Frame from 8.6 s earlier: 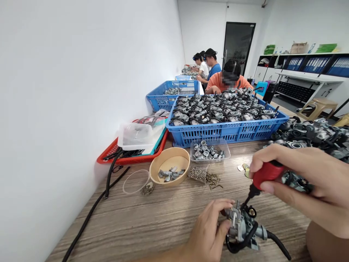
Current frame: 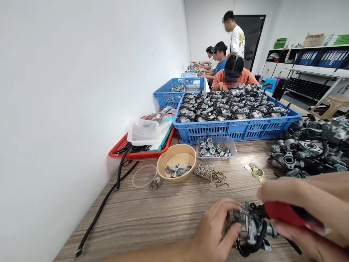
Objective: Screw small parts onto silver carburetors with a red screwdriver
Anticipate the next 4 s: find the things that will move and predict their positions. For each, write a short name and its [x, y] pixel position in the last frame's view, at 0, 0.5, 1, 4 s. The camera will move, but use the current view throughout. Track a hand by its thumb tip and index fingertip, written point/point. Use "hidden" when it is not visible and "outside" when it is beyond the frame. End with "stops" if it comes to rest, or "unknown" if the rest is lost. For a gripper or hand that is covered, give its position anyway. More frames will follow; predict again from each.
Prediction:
red screwdriver: hidden [282, 202] outside [294, 112]
silver carburetor with black hoses: [251, 229] [252, 229] [250, 233] [282, 127]
left hand: [236, 226]/[241, 214] [234, 224]/[242, 213] [241, 231]/[241, 212] unknown

